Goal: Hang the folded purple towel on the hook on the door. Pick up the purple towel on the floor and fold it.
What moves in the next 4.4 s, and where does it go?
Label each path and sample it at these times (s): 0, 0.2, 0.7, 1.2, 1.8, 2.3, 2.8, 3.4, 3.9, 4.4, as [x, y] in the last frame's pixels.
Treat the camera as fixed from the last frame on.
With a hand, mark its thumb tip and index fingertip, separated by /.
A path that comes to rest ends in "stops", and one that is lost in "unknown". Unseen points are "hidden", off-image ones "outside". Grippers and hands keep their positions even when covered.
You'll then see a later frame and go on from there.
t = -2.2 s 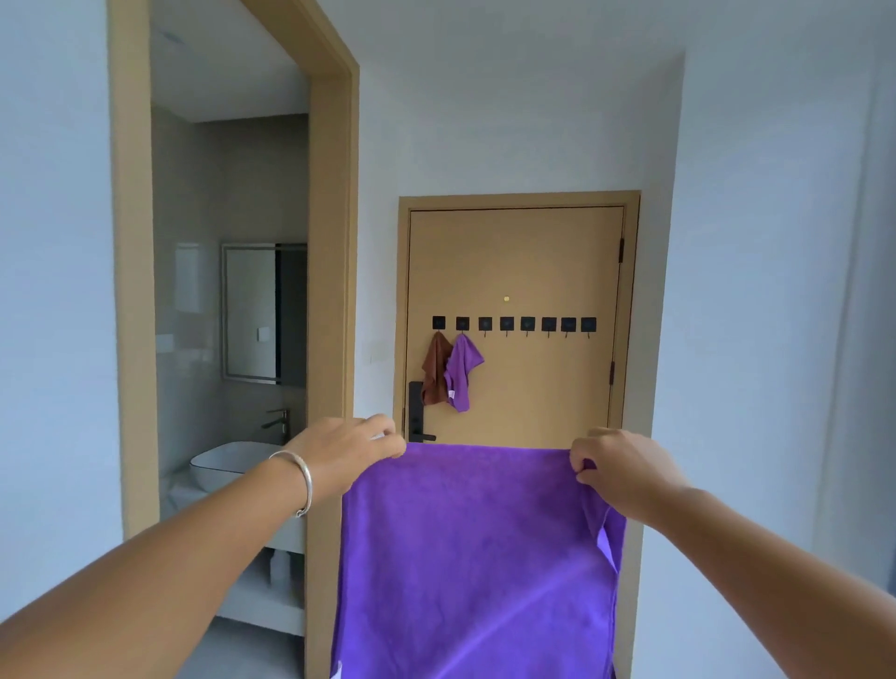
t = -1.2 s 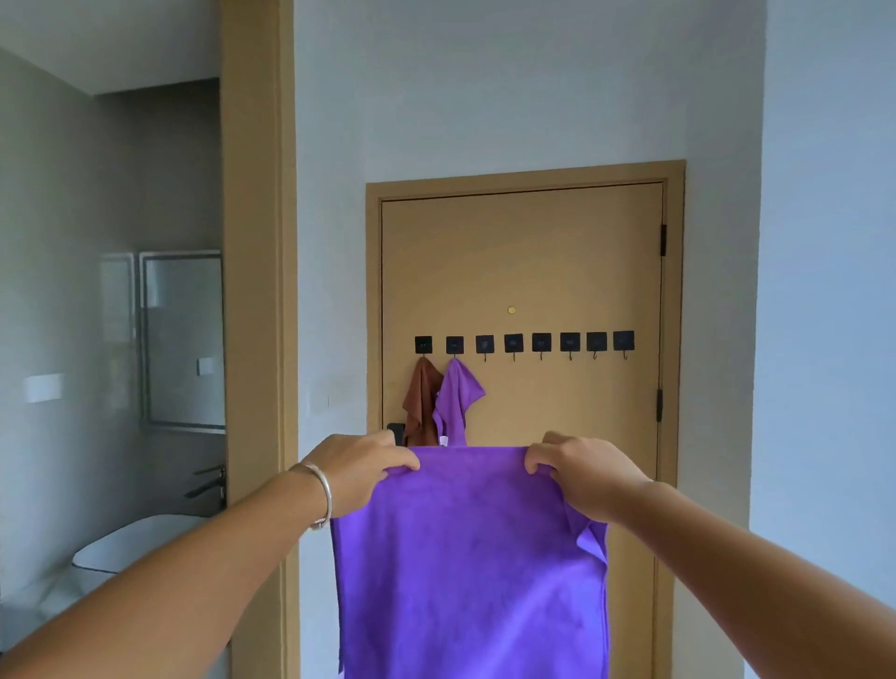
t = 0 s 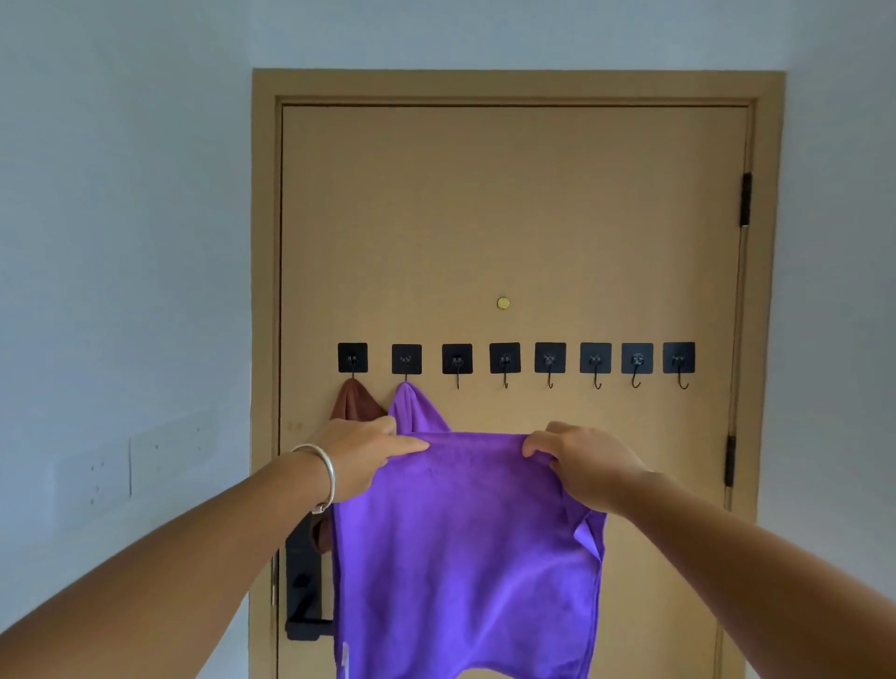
purple towel: [466, 553] [466, 521] [462, 455] [455, 443] [449, 455] [452, 447] [466, 419] hidden hidden hidden
left hand: [372, 444]/[425, 428] [377, 429]/[429, 412] [386, 398]/[428, 376] [392, 387]/[428, 367] [422, 416]/[436, 410] [420, 417]/[426, 418] [542, 412]/[553, 400] [787, 494]/[832, 479] unknown
right hand: [552, 449]/[522, 449] [534, 430]/[508, 428] [511, 391]/[480, 381] [500, 381]/[481, 371] [481, 413]/[474, 406] [487, 435]/[482, 431] [613, 431]/[617, 440] outside unknown

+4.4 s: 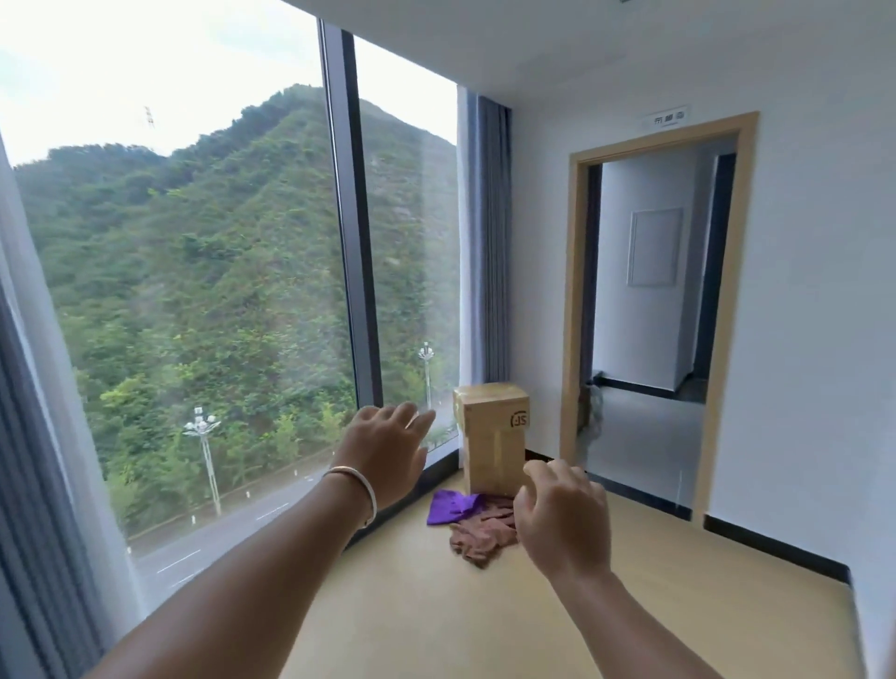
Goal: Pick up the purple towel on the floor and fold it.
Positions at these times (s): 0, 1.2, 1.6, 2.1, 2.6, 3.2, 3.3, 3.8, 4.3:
left hand: [427, 446]/[432, 410] [621, 421]/[616, 399] [652, 409]/[645, 394] [689, 382]/[677, 367] [651, 363]/[637, 353] [589, 359]/[572, 355] [583, 356]/[565, 355] [554, 369]/[538, 367] [505, 396]/[490, 397]
right hand: [529, 497]/[528, 489] [635, 444]/[641, 431] [676, 429]/[678, 418] [703, 398]/[705, 389] [668, 373]/[666, 366] [601, 364]/[594, 359] [595, 361]/[586, 357] [562, 367]/[552, 364] [518, 393]/[509, 392]

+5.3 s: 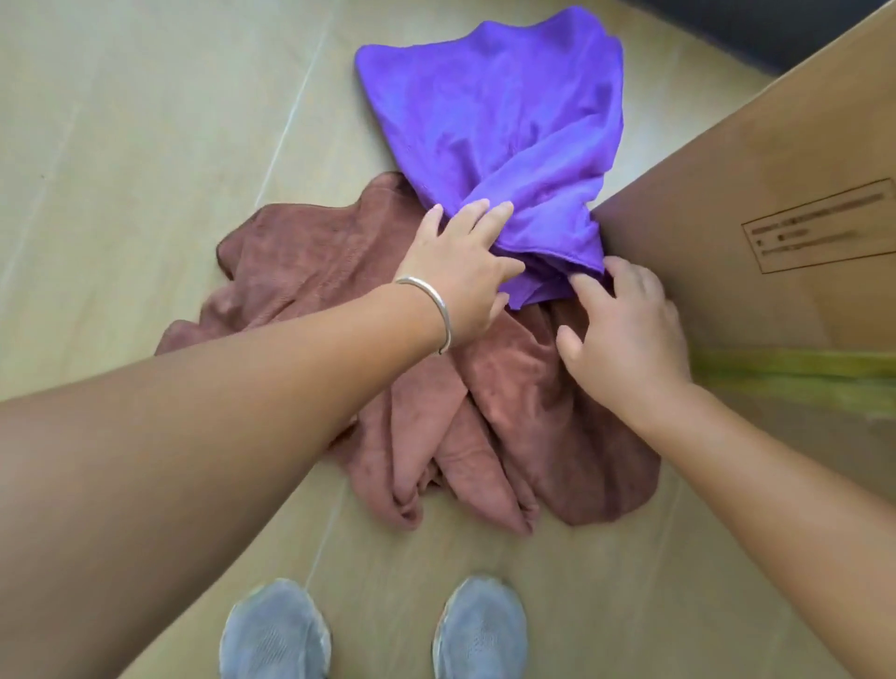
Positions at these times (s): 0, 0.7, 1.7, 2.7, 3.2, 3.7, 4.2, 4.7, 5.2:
purple towel: [504, 147] [415, 161] hidden outside outside hidden hidden hidden hidden
left hand: [511, 294]/[524, 259] [185, 66]/outside unknown
right hand: [564, 336]/[579, 291] [519, 308]/[571, 67] unknown

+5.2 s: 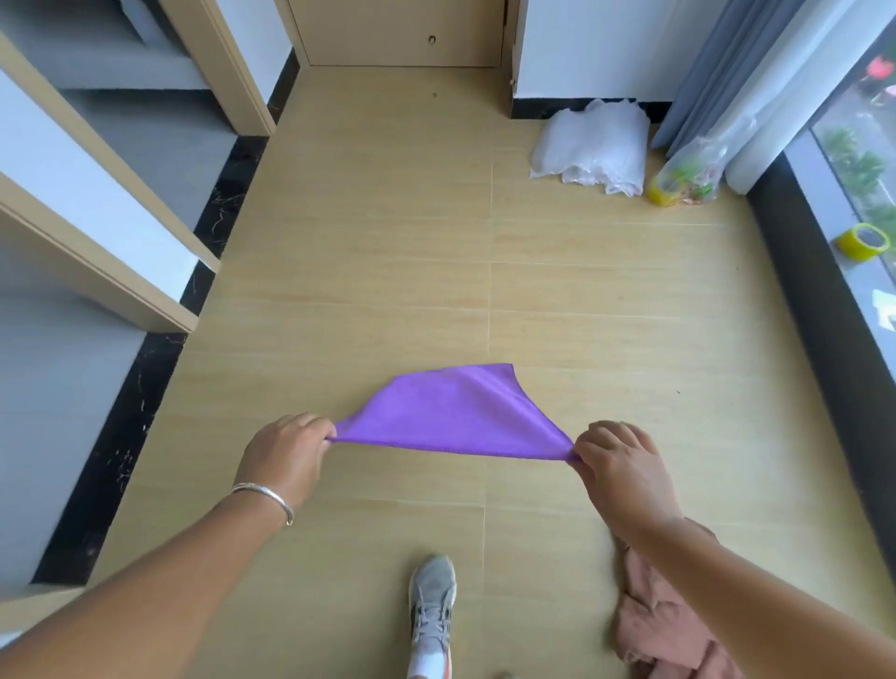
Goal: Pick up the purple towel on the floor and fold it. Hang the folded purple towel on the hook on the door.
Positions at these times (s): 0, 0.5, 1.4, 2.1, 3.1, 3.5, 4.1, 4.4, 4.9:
purple towel: [455, 414] [463, 557] [464, 528] [462, 514] [466, 469] [465, 465] [459, 503] [446, 410] hidden
left hand: [316, 449]/[324, 447] outside/[355, 668] [420, 478]/[422, 460] [437, 499]/[440, 471] [418, 526]/[419, 519] [397, 525]/[399, 527] [349, 453]/[354, 455] [158, 345]/[172, 345] unknown
right hand: [576, 466]/[582, 467] outside/[591, 674] [523, 474]/[516, 458] [479, 498]/[476, 473] [499, 544]/[494, 522] [512, 527]/[506, 523] [558, 475]/[552, 470] [688, 400]/[693, 385] unknown

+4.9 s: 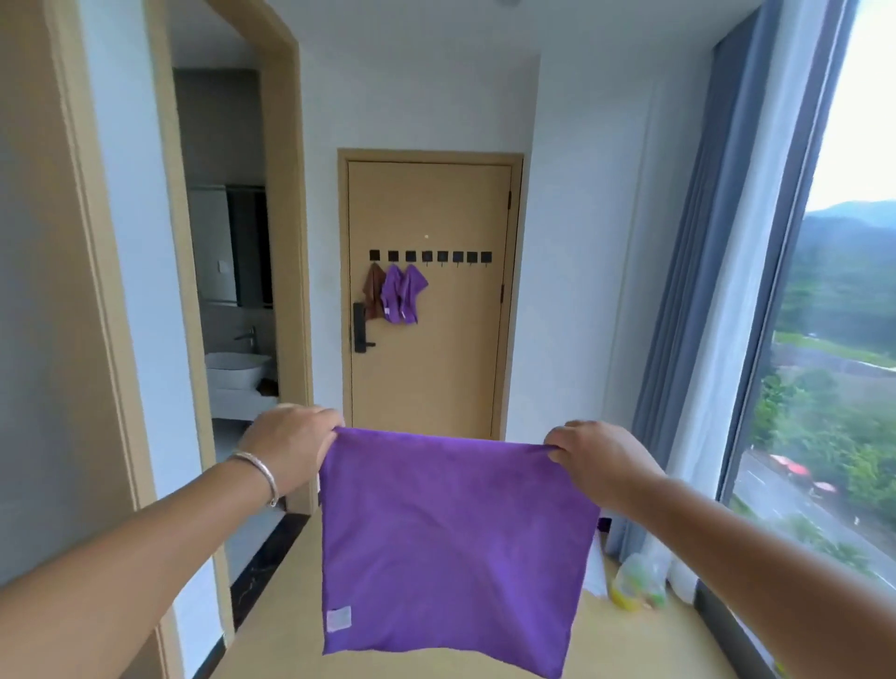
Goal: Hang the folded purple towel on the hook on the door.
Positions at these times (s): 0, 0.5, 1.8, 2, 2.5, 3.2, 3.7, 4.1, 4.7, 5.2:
purple towel: [452, 543] [386, 461] [401, 344] [390, 330] [386, 321] [406, 304] [411, 293] [416, 290] [423, 279] [421, 284]
left hand: [336, 420]/[337, 433] [271, 342]/[279, 356] [348, 316]/[366, 319] [344, 300]/[361, 305] [361, 295]/[360, 298] [380, 287]/[397, 281] [392, 277]/[408, 272] [398, 276]/[414, 269] [406, 266]/[418, 258] [411, 271]/[418, 268]
right hand: [551, 442]/[549, 451] [487, 363]/[492, 375] [453, 314]/[434, 312] [440, 308]/[423, 311] [423, 299]/[412, 302] [433, 286]/[422, 285] [438, 279]/[428, 277] [440, 276]/[432, 273] [442, 264]/[437, 262] [436, 270]/[435, 270]

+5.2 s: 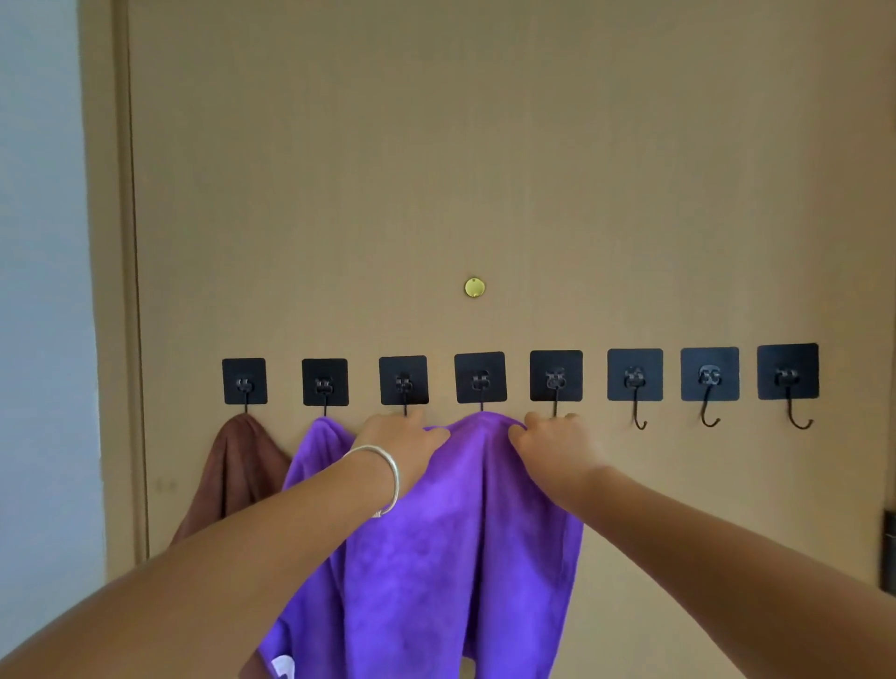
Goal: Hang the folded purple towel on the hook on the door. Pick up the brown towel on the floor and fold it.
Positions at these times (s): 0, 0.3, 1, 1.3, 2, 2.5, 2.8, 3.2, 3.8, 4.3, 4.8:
purple towel: [466, 546] [477, 550] [480, 564] [480, 564] hidden hidden hidden hidden hidden hidden hidden
left hand: [403, 450]/[439, 426] [449, 488]/[450, 469] [462, 417]/[468, 416] [598, 410]/[611, 374] outside unknown
right hand: [532, 437]/[521, 429] [512, 473]/[503, 448] [540, 482]/[539, 483] [658, 448]/[659, 456] unknown

